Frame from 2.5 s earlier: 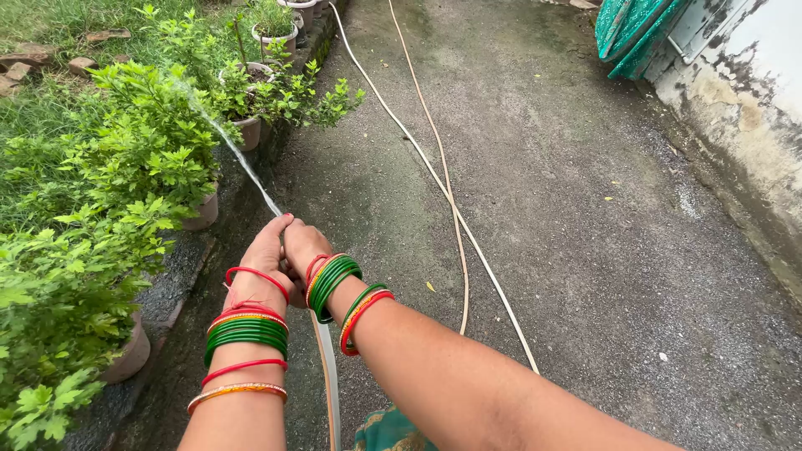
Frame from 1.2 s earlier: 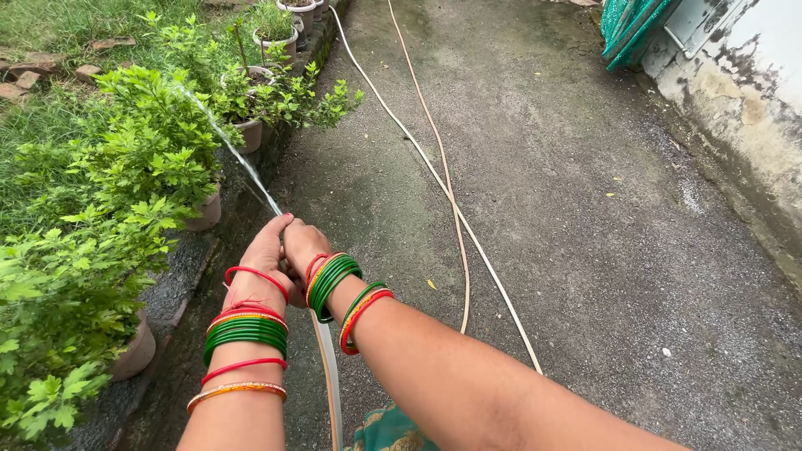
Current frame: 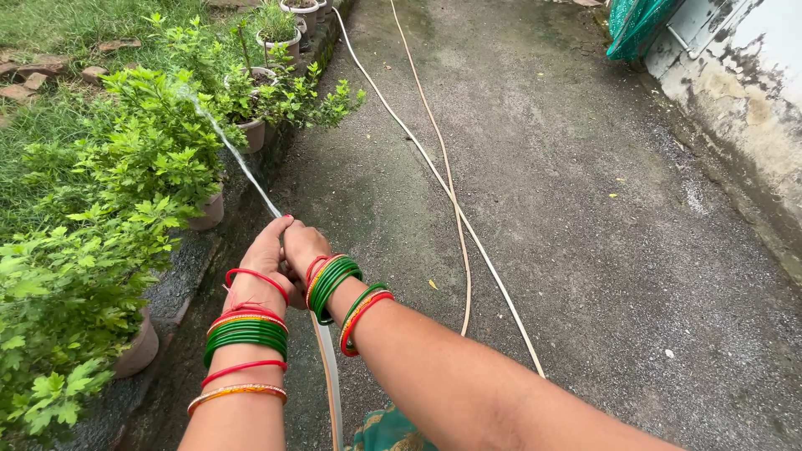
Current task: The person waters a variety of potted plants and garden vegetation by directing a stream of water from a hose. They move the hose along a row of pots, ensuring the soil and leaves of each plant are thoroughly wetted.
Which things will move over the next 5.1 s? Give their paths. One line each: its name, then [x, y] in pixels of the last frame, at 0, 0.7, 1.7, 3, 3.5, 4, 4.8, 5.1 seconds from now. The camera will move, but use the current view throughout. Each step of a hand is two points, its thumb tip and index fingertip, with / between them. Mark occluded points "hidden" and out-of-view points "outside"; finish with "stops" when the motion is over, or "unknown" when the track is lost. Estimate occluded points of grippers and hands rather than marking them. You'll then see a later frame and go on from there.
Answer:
white garden hose: [328, 355] [327, 355] [333, 355] [282, 395] [264, 423] outside outside outside
left hand: [286, 215]/[289, 241] [287, 212]/[290, 238] [294, 213]/[296, 241] [199, 257]/[216, 286] [144, 296]/[173, 322] [103, 355]/[139, 376] outside outside
right hand: [299, 220]/[283, 251] [297, 218]/[283, 250] [304, 220]/[289, 251] [214, 260]/[202, 300] [160, 299]/[159, 342] [122, 352]/[131, 399] outside outside

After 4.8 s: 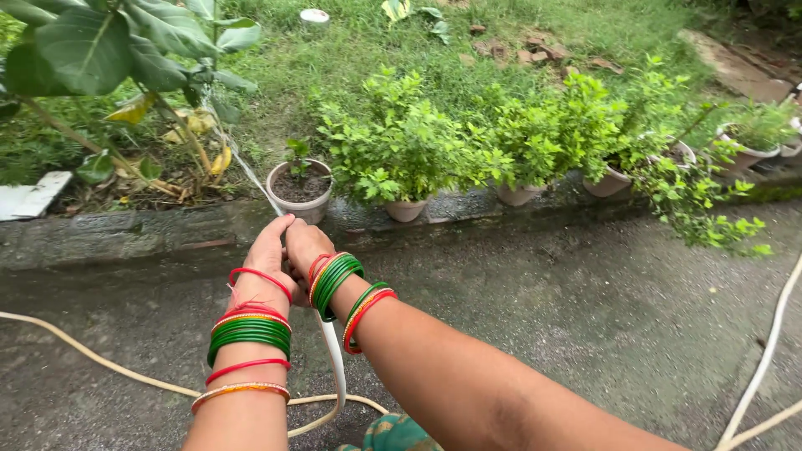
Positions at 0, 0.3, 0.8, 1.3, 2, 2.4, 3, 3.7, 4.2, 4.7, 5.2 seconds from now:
white garden hose: [336, 355] [295, 366] [243, 380] [223, 392] [234, 397] [238, 397] [239, 402] [250, 408] stops
left hand: [288, 214]/[301, 241] [226, 221]/[245, 247] [156, 236]/[177, 262] [142, 244]/[168, 271] [162, 243]/[186, 269] [166, 241]/[191, 266] [170, 243]/[200, 264] [159, 242]/[192, 250] [172, 238]/[200, 247] [177, 239]/[207, 251] [179, 242]/[205, 250]
right hand: [300, 219]/[284, 252] [240, 225]/[227, 262] [166, 246]/[161, 282] [157, 249]/[148, 287] [175, 248]/[165, 287] [182, 247]/[170, 285] [182, 251]/[197, 268] [178, 248]/[204, 253] [184, 244]/[208, 253] [192, 246]/[213, 256] [189, 250]/[210, 259]

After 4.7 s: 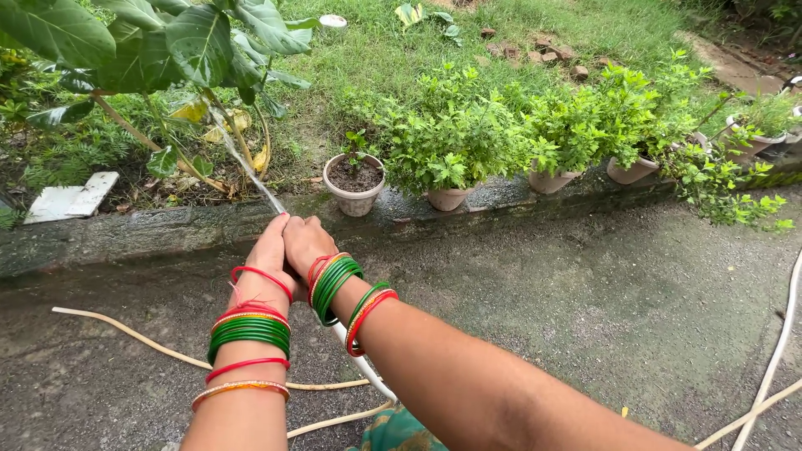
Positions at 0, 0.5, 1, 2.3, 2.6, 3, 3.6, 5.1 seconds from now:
right hand: [299, 216]/[307, 228] [299, 219]/[306, 231] [295, 217]/[302, 229] [298, 216]/[304, 229] [293, 220]/[297, 225] [295, 218]/[299, 225] [301, 212]/[308, 225] [295, 236]/[299, 229]

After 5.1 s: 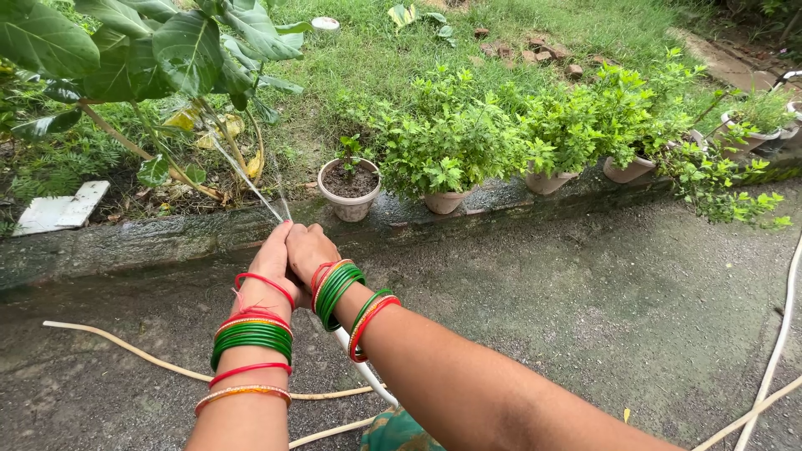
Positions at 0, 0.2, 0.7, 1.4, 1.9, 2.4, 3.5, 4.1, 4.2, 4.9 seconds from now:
right hand: [292, 242]/[296, 234] [291, 238]/[296, 234] [298, 225]/[301, 233] [301, 224]/[309, 235] [301, 223]/[308, 237] [297, 234]/[298, 234] [303, 236]/[307, 236] [307, 226]/[315, 236] [304, 230]/[307, 235] [304, 226]/[305, 230]

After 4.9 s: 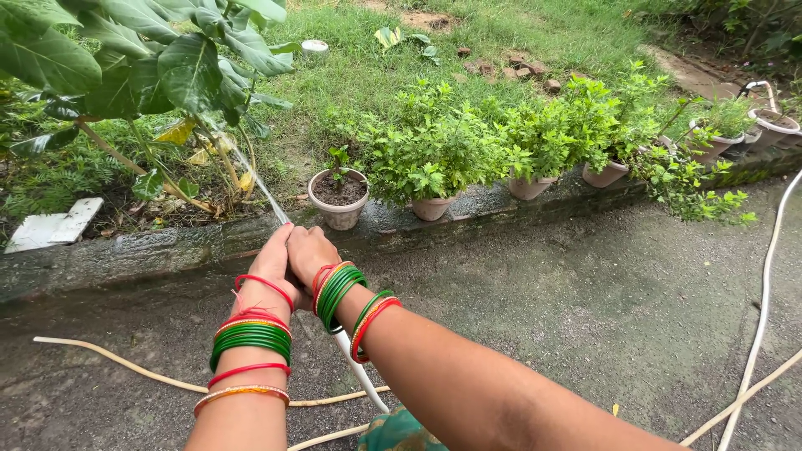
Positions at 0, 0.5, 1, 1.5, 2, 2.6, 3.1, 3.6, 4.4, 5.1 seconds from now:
white garden hose: [357, 367] [356, 367] [356, 367] [356, 367] [354, 367] [356, 367] [356, 367] [355, 368] [358, 369] [341, 356]
left hand: [289, 221]/[311, 232] [288, 222]/[307, 232] [286, 223]/[306, 234] [285, 223]/[306, 234] [285, 224]/[307, 235] [287, 226]/[309, 237] [287, 226]/[308, 236] [287, 226]/[307, 236] [290, 228]/[312, 237] [262, 210]/[286, 220]
right hand: [295, 229]/[296, 235] [298, 228]/[301, 238] [291, 237]/[293, 238] [297, 227]/[305, 240] [296, 227]/[305, 239] [298, 230]/[303, 242] [298, 231]/[303, 242] [295, 230]/[299, 242] [300, 236]/[305, 244] [275, 214]/[284, 227]

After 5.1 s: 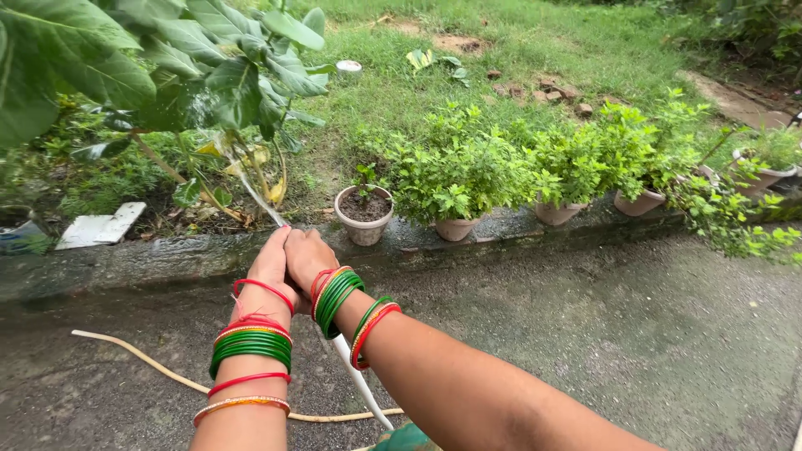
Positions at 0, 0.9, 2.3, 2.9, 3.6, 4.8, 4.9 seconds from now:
white garden hose: [355, 372] [325, 311] [357, 330] [360, 333] [372, 333] [377, 337] [377, 337]
left hand: [286, 224]/[308, 234] [255, 156]/[269, 171] [303, 190]/[315, 207] [307, 196]/[318, 211] [325, 192]/[332, 210] [335, 198]/[343, 216] [335, 197]/[343, 218]
right hand: [298, 228]/[306, 240] [258, 165]/[250, 187] [298, 201]/[286, 222] [303, 205]/[291, 226] [314, 207]/[308, 228] [322, 212]/[314, 235] [322, 213]/[317, 236]

